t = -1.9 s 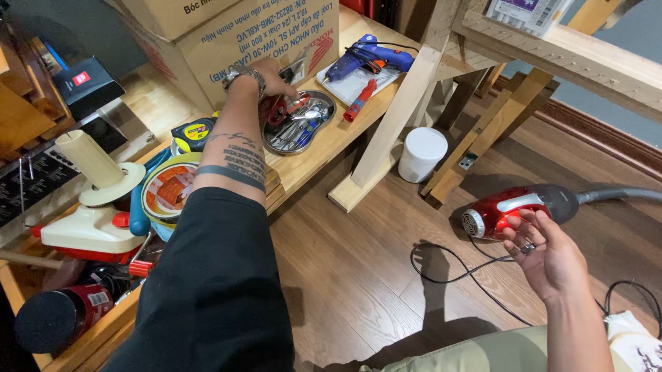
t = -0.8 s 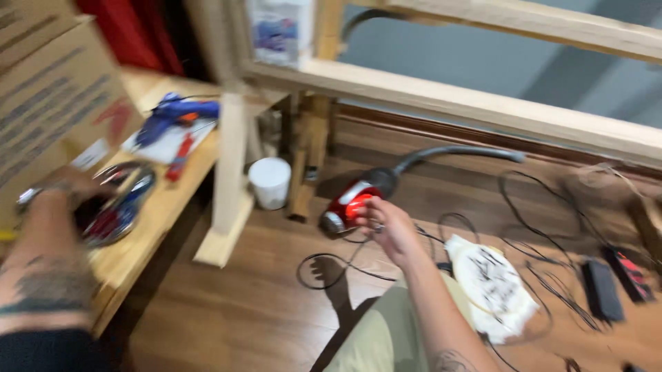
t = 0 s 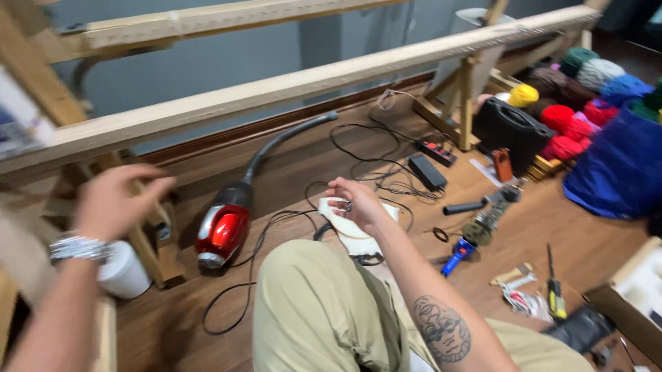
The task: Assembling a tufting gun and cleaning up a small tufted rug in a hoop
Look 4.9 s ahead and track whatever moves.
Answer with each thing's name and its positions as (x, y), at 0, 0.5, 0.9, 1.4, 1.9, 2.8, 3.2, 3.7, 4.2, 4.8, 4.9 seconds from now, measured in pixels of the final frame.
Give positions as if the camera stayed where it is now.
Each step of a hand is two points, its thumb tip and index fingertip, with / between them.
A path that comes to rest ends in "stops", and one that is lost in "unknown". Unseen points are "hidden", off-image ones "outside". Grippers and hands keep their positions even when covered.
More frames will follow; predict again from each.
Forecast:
small steel scissors: hidden hidden (482, 26) (484, 32) (470, 37) (503, 102) (545, 133) (517, 211) (487, 223) (480, 215) (480, 216)
strand of dark brown yarn: (441, 235) (441, 235) (441, 235) (441, 235) (441, 235) (441, 235) (441, 235) (441, 235) (438, 228) (435, 219) (436, 219)
left hand: (163, 189)/(154, 180) (450, 109)/(449, 118) (461, 65)/(455, 66) (444, 68)/(433, 66) (453, 55)/(440, 53) (491, 103)/(488, 103) (526, 137)/(520, 137) (431, 189)/(427, 189) (446, 214)/(447, 201) (437, 212)/(437, 214) (436, 212)/(437, 215)
right hand: (339, 179)/(332, 186) (462, 104)/(453, 112) (466, 72)/(465, 78) (473, 48)/(469, 46) (480, 32)/(479, 30) (499, 116)/(494, 110) (513, 170)/(513, 161) (490, 244)/(489, 245) (471, 258)/(474, 264) (463, 247)/(465, 254) (461, 245)/(464, 253)

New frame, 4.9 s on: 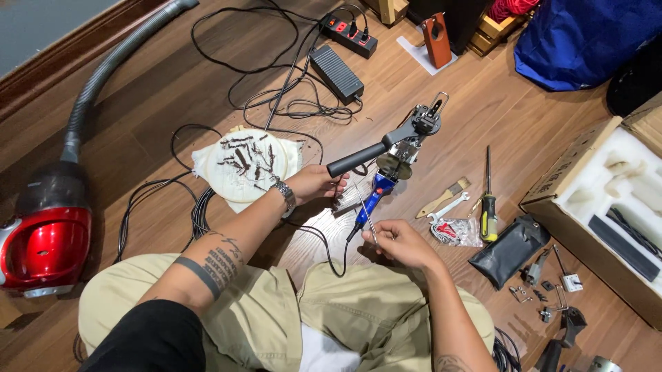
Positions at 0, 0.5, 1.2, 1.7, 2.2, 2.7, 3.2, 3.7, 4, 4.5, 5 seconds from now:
small steel scissors: (369, 219) (360, 211) (354, 218) (356, 217) (357, 216) (357, 216) (357, 221) (361, 212) (356, 217) (360, 213) (396, 228)
strand of dark brown yarn: (342, 186) (333, 180) (333, 191) (329, 198) (332, 190) (337, 190) (340, 196) (346, 194) (365, 165) stops
left hand: (341, 176)/(346, 177) (332, 183)/(336, 171) (327, 194)/(338, 188) (324, 185)/(335, 187) (327, 185)/(339, 183) (332, 194)/(342, 183) (334, 205)/(343, 194) (333, 211)/(341, 196) (325, 214)/(330, 191) (302, 155)/(297, 145) (356, 150)/(357, 138)
right hand: (366, 233)/(372, 242) (367, 221)/(368, 234) (366, 230)/(365, 240) (367, 230)/(365, 242) (368, 230)/(365, 239) (368, 230)/(365, 240) (365, 234)/(365, 244) (368, 233)/(370, 241) (362, 235)/(362, 241) (363, 240)/(363, 235) (403, 250)/(405, 247)

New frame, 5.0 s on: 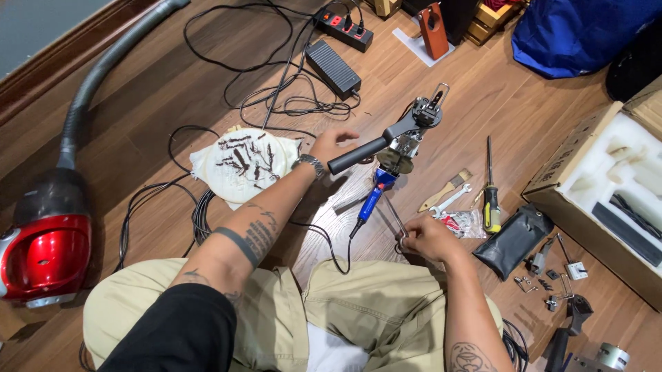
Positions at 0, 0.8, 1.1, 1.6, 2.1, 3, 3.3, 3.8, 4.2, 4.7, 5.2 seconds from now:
tufting gun with blue grip and black side handle: (398, 155) (398, 155) (398, 155) (398, 155) (398, 155) (399, 155) (392, 166) (382, 192) stops
small steel scissors: (398, 223) (491, 206) (520, 217) (522, 236) (520, 241) (518, 249) stops
strand of dark brown yarn: (365, 161) (365, 161) (365, 161) (365, 161) (365, 161) (365, 161) (365, 161) (386, 163) (406, 166) (424, 189) (422, 192)
left hand: (356, 146)/(357, 135) (392, 125)/(396, 118) (402, 117)/(405, 103) (407, 118)/(425, 98) (417, 108)/(438, 97) (377, 153)/(383, 137) (361, 145)/(371, 132) (351, 166)/(344, 156) (355, 151)/(360, 149) (431, 137)/(427, 152) (405, 149)/(394, 154)
right hand: (405, 246)/(407, 243) (486, 231)/(488, 232) (516, 238)/(517, 232) (517, 240)/(524, 241) (472, 127)/(471, 117) (418, 173)/(417, 145) (419, 183)/(414, 158) (414, 207)/(413, 191) (426, 173)/(425, 168) (446, 166)/(444, 161) (446, 163)/(444, 159)

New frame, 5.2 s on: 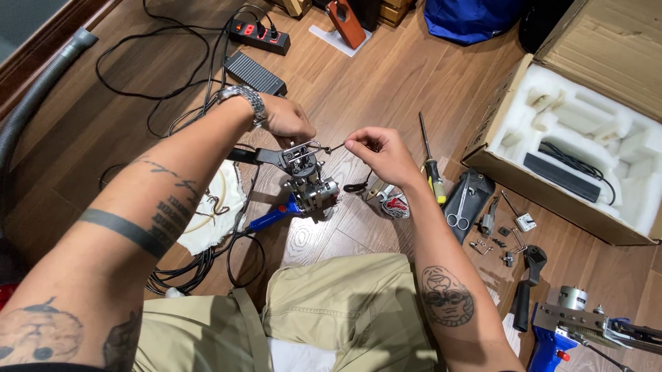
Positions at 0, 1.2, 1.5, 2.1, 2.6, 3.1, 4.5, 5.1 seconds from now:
strand of dark brown yarn: (357, 178) (345, 194) (340, 196) (326, 202) (345, 170) (361, 153) (342, 166) (330, 173)
thin wire yarn threader: hidden hidden hidden hidden hidden hidden (275, 208) (264, 164)
left hand: (312, 140)/(303, 147) (324, 127)/(330, 122) (315, 129)/(320, 122) (299, 139)/(306, 134) (284, 180)/(289, 175) (391, 207)/(390, 203) (271, 216)/(280, 206) (248, 176)/(261, 163)
right hand: (349, 146)/(347, 142) (361, 144)/(352, 118) (321, 139)/(315, 122) (320, 142)/(322, 124) (362, 142)/(369, 132) (386, 143)/(384, 127) (356, 132)/(357, 119) (337, 146)/(337, 134)

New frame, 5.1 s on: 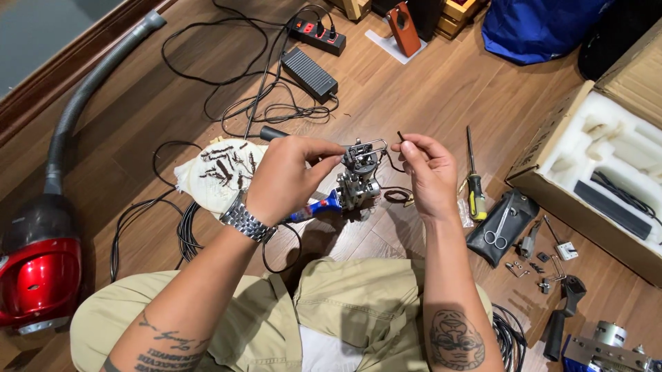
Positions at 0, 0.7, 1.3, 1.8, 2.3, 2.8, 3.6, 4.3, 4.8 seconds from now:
thin wire yarn threader: (349, 152) (353, 151) (366, 149) (378, 144) (400, 148) (398, 150) (394, 151) (376, 153) (352, 155)
left hand: (333, 161)/(346, 151) (339, 156)/(351, 153) (352, 154)/(360, 153) (367, 149)/(367, 145) (392, 145)/(380, 150) (395, 148)/(388, 144) (396, 153)/(385, 152) (359, 169)/(365, 137) (340, 159)/(346, 153)
right hand: (406, 146)/(407, 135) (391, 152)/(391, 142) (396, 150)/(396, 140) (398, 146)/(402, 136) (417, 145)/(418, 136) (403, 155)/(404, 142) (406, 155)/(409, 143) (399, 156)/(399, 146) (390, 156)/(392, 147)

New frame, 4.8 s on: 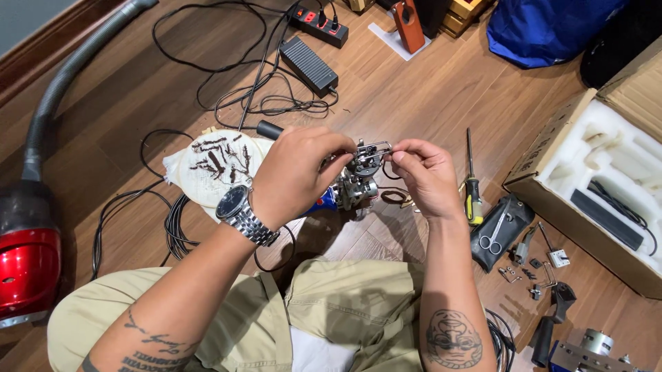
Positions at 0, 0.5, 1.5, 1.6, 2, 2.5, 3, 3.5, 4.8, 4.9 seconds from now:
strand of dark brown yarn: (390, 176) (387, 179) (381, 193) (380, 194) (381, 198) (391, 192) (401, 191) (393, 174) (392, 166) (392, 166)
thin wire yarn threader: (360, 154) (343, 153) (270, 155) (261, 157) (245, 198) (365, 213) hidden hidden hidden hidden
left hand: (347, 158)/(354, 152) (333, 160)/(340, 151) (250, 159)/(258, 154) (242, 162)/(248, 158) (238, 209)/(239, 200) (360, 218)/(358, 214) (367, 216)/(369, 210) (354, 165)/(358, 144) (362, 150)/(362, 150) (365, 148)/(364, 147)
right hand: (396, 155)/(398, 145) (400, 157)/(402, 149) (378, 161)/(382, 146) (378, 160)/(382, 147) (379, 161)/(383, 146) (397, 194)/(394, 192) (419, 195)/(434, 182) (392, 170)/(395, 162) (390, 170)/(390, 163) (389, 173)/(389, 165)

